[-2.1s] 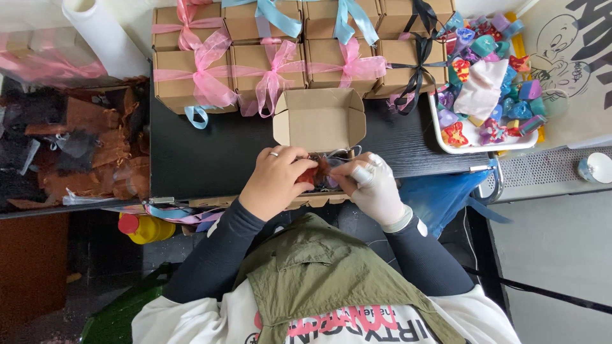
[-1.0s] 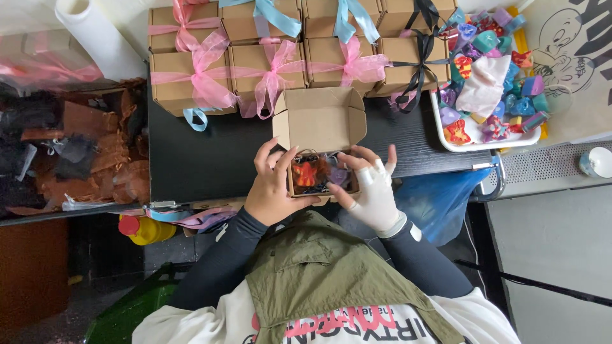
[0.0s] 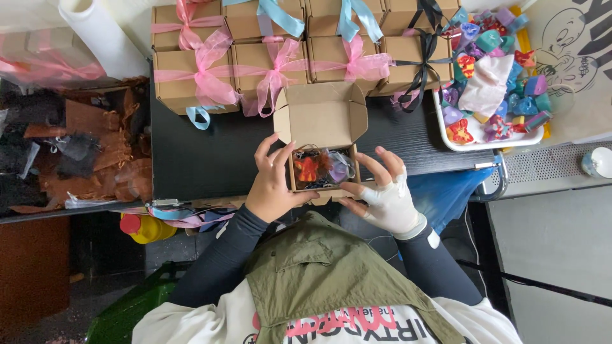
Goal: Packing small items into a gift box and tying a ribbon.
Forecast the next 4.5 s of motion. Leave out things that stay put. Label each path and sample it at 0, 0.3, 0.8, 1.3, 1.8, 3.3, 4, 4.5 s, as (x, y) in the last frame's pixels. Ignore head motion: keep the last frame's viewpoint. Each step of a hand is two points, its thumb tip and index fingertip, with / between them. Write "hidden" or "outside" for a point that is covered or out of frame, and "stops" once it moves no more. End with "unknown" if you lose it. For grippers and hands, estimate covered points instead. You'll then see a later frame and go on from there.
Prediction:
small brown cardboard gift box: (323, 161) (323, 161) (324, 162) (332, 180) (332, 197) (331, 199) (319, 143) (309, 142)
brown organza pouch with red ornament: (309, 167) (309, 167) (309, 167) (311, 182) hidden hidden hidden hidden
sheer pouch with purple ornament: (338, 168) (338, 168) (338, 168) (345, 186) hidden hidden hidden hidden
left hand: (316, 197)/(290, 142) (317, 197)/(289, 141) (317, 197)/(267, 130) (320, 210)/(303, 170) (316, 217)/(300, 174) (311, 213)/(304, 198) (283, 191)/(281, 183) (157, 218)/(134, 224)
right hand: (346, 197)/(348, 184) (343, 198)/(352, 178) (359, 179)/(379, 137) (369, 215)/(367, 154) (353, 231)/(370, 175) (349, 219)/(354, 195) (323, 187)/(321, 159) (330, 163)/(330, 153)

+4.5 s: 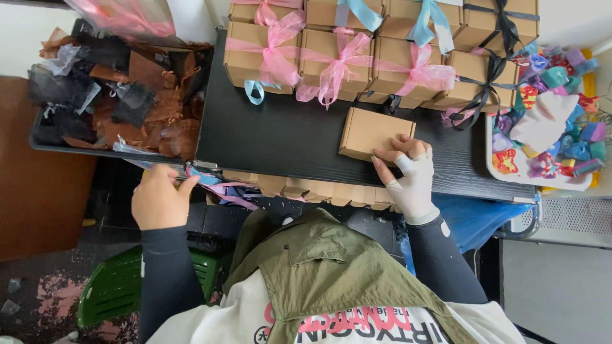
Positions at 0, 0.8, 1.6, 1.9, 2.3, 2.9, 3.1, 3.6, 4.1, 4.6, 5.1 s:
light blue satin ribbon: (203, 178) (201, 178) (206, 177) (214, 178) (208, 178) (195, 171) (190, 175) (224, 195) (327, 223) (364, 194) (361, 174)
left hand: (196, 178)/(175, 178) (190, 174)/(183, 174) (182, 149)/(177, 152) (206, 169)/(188, 179) (195, 174)/(188, 174) (178, 153)/(172, 157) (169, 164)/(164, 167) (221, 216)/(211, 204) (323, 218)/(329, 206) (314, 204)/(321, 170) (300, 174)/(302, 172)
right hand: (375, 162)/(378, 152) (370, 160)/(371, 153) (370, 159)/(371, 154) (369, 159)/(370, 153) (369, 159)/(370, 153) (369, 159)/(370, 154) (368, 158)/(370, 153) (364, 167)/(365, 158) (336, 222)/(326, 214) (439, 194)/(446, 189) (461, 176)/(471, 163)

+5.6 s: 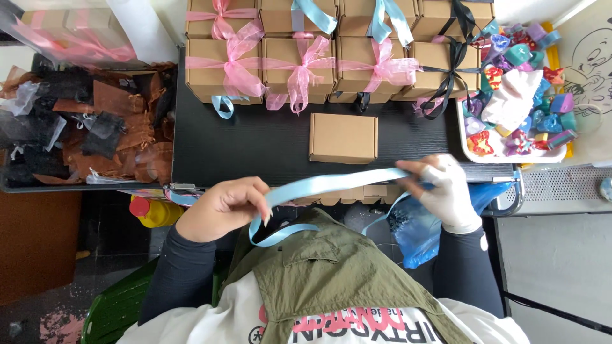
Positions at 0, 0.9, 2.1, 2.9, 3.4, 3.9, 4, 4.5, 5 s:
small brown cardboard gift box: (343, 139) (332, 148) (300, 169) (319, 170) (322, 175) (316, 172) (314, 172) (317, 172) (321, 170)
light blue satin ribbon: (320, 183) (328, 199) (340, 167) (354, 166) (356, 166) (372, 154) (374, 153) (382, 160) (355, 169)
left hand: (259, 219)/(263, 221) (305, 178)/(315, 173) (287, 158)/(276, 132) (313, 175)/(290, 113) (355, 197)/(346, 121) (334, 210)/(363, 153) (331, 211)/(362, 157) (329, 213)/(353, 163) (348, 204)/(352, 153)
right hand: (418, 172)/(408, 157) (334, 185)/(369, 143) (357, 161)/(357, 178) (349, 171)/(362, 139) (371, 150)/(360, 143) (415, 131)/(383, 133) (417, 130)/(386, 136) (432, 148)/(421, 140) (374, 218)/(361, 175)

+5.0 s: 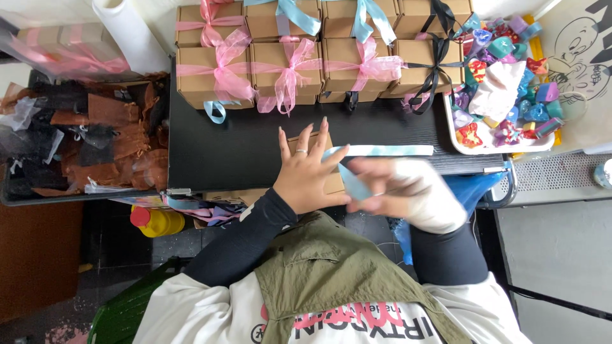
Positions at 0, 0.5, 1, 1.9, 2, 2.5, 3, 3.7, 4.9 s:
small brown cardboard gift box: (318, 167) (315, 169) (317, 171) (332, 170) (333, 170) (337, 173) (347, 178) (363, 187) (361, 187)
light blue satin ribbon: (348, 162) (335, 151) (331, 181) (325, 179) (325, 178) (330, 178) (345, 180) (360, 192) (357, 193)
left hand: (345, 199)/(346, 149) (337, 165)/(333, 126) (332, 159)/(326, 122) (325, 166)/(328, 138) (326, 167)/(331, 141) (325, 169)/(331, 145) (294, 166)/(298, 135) (294, 192)/(299, 197) (292, 199)/(328, 171)
right hand: (369, 210)/(354, 168) (292, 270)/(260, 260) (337, 132)/(336, 122) (341, 172)/(354, 162) (340, 179)/(359, 174) (354, 183)/(360, 194) (377, 183)/(379, 205) (398, 190)/(411, 212) (394, 191)/(406, 211)

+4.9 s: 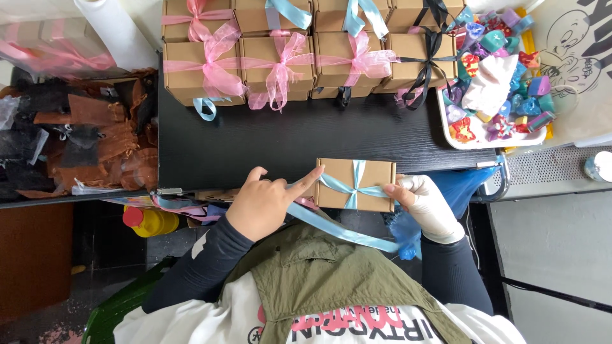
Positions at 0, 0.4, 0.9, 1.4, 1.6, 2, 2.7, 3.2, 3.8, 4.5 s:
small brown cardboard gift box: (356, 184) (362, 183) (357, 181) (373, 144) (384, 137) (401, 139) (318, 181) (307, 175) (296, 159) (317, 154)
light blue satin ribbon: (352, 190) (360, 189) (359, 182) (358, 137) (368, 133) (370, 185) (317, 195) (309, 188) (297, 164) (323, 152)
left hand: (286, 198)/(321, 169) (276, 198)/(319, 183) (297, 203)/(327, 185) (326, 201)/(339, 180) (334, 210)/(350, 186) (323, 223)/(347, 205) (304, 190)/(299, 164) (294, 185)/(289, 159) (281, 157)/(276, 130) (309, 155)/(290, 135)
right hand: (389, 188)/(401, 208) (396, 181)/(409, 205) (393, 174)/(391, 187) (373, 160)/(349, 152) (374, 161)/(358, 163) (410, 158)/(390, 160) (347, 194)/(340, 186) (337, 193)/(340, 183) (325, 161)/(333, 168) (344, 137)/(348, 159)

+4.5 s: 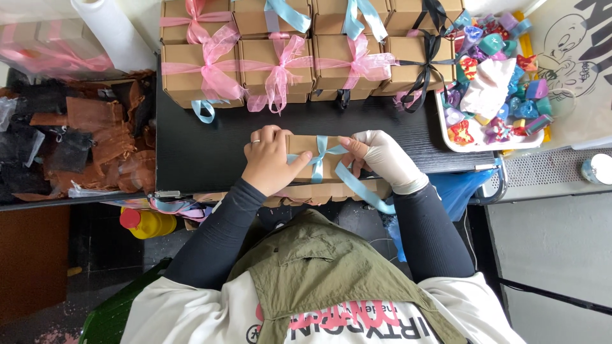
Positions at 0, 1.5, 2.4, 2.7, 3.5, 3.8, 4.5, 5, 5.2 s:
light blue satin ribbon: (321, 155) (314, 156) (323, 157) (323, 154) (321, 148) (324, 148) (330, 156) (313, 171) (305, 165)
left hand: (308, 158)/(288, 137) (279, 128)/(273, 125) (324, 163)/(311, 164) (321, 158)/(312, 163) (317, 151)/(312, 153) (320, 152)/(315, 155) (331, 158)/(316, 157) (308, 186)/(307, 157) (306, 186)/(302, 143)
right hand: (343, 140)/(347, 162) (337, 144)/(333, 159) (359, 126)/(369, 124) (338, 178)/(345, 170) (341, 195)/(345, 189) (322, 187)/(331, 165) (397, 195)/(394, 204) (324, 187)/(335, 164) (322, 184)/(332, 169)

